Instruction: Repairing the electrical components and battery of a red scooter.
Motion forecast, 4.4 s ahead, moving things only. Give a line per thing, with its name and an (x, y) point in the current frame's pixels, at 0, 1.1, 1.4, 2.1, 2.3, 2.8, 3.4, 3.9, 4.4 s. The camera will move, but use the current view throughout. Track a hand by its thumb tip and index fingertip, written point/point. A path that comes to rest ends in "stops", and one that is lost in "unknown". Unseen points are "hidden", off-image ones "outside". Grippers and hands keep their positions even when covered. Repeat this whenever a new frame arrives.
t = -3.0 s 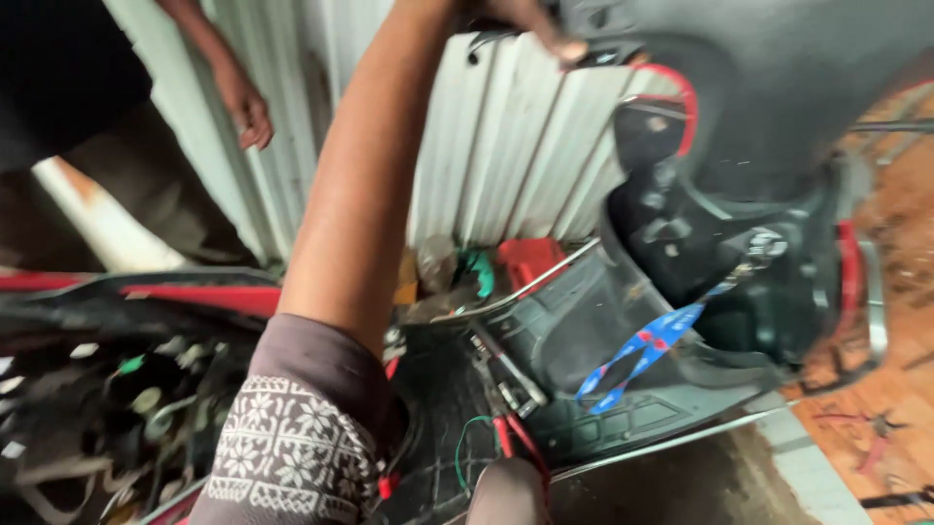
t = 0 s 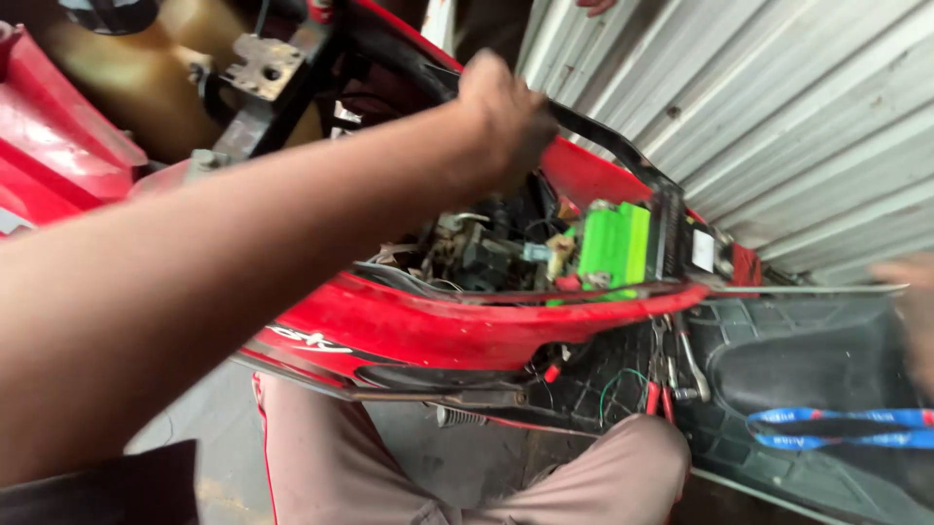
small green and white electrical connector: (537, 252) (562, 225) (574, 214) hidden hidden hidden (558, 234) (559, 243) (560, 246)
left hand: (504, 176)/(515, 144) (480, 181)/(488, 151) (532, 213)/(532, 178) (575, 244)/(559, 232) (573, 245)/(551, 220) (566, 261)/(549, 224) (551, 257)/(550, 235) (543, 257)/(552, 230) (551, 287)/(559, 257)
right hand: (859, 313)/(864, 298) (563, 254)/(559, 225) (573, 237)/(566, 207) (582, 228)/(558, 207) (589, 225)/(561, 202) (549, 236)/(589, 229) (551, 259)/(576, 228) (578, 290)/(554, 277) (586, 241)/(562, 230)

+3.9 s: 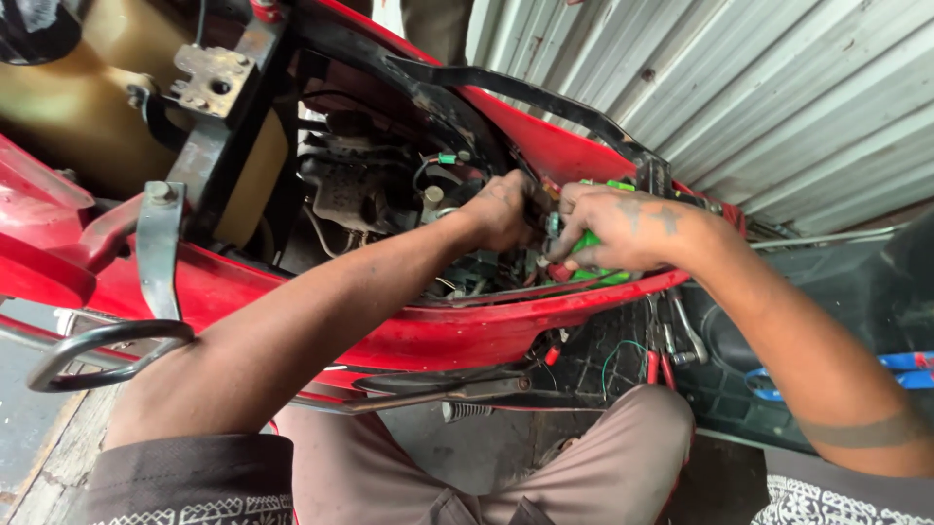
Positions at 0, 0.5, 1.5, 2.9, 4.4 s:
red-handled pliers: (658, 353) (658, 353) (658, 353) (658, 353) (744, 191)
left hand: (538, 239)/(545, 212) (548, 268)/(554, 238) (544, 255)/(554, 209) (560, 253)/(554, 210) (557, 252)/(559, 213)
right hand: (575, 269)/(551, 259) (581, 222)/(557, 212) (593, 231)/(589, 227) (803, 235)/(806, 240) (867, 215)/(758, 137)

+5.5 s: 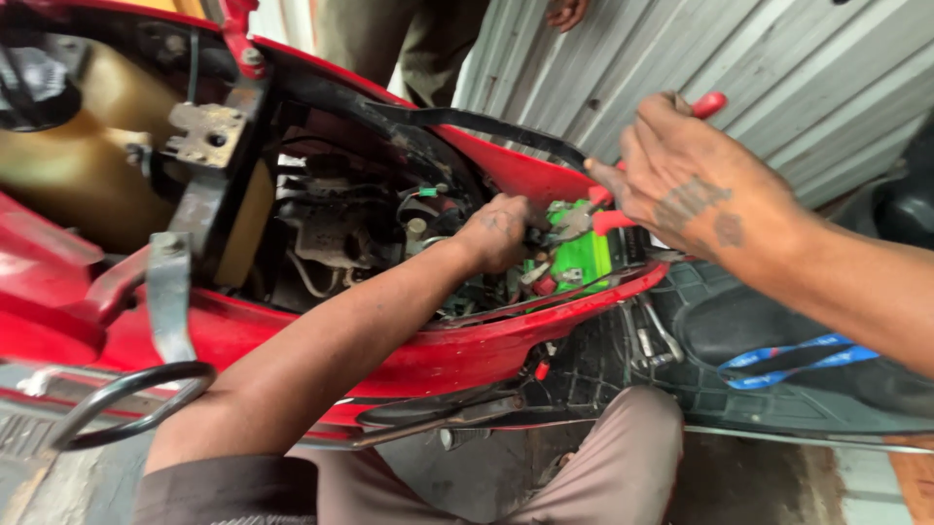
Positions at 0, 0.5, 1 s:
red-handled pliers: (613, 207) (635, 237) (890, 342)
small green and white electrical connector: (540, 233) (638, 260) (737, 288)
left hand: (543, 259)/(546, 227) (535, 258)/(534, 259) (627, 293)/(639, 239)
right hand: (647, 185)/(597, 145) (688, 235)/(690, 221) outside

